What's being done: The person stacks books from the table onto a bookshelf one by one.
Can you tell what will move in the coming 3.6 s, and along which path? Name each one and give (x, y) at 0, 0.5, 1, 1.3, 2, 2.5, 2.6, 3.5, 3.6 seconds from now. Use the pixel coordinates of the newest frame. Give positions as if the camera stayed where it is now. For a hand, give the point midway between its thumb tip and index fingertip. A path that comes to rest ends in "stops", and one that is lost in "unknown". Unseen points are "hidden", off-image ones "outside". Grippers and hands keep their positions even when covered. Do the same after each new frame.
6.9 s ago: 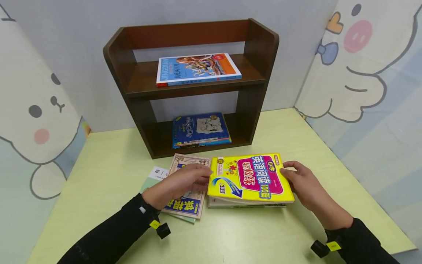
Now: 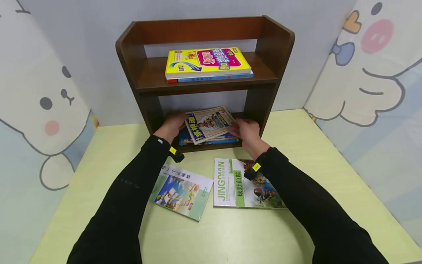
white and green lion book: (249, 183) (249, 183) (249, 183) (249, 183) (249, 183) (250, 182) (250, 182) (259, 172) (260, 168)
left hand: (192, 114) (189, 112) (191, 112) (190, 113) (198, 155) (216, 164) (218, 164) (223, 164) (221, 161)
right hand: (240, 119) (234, 127) (234, 131) (239, 133) (291, 164) (285, 171) (285, 172) (292, 161) (293, 157)

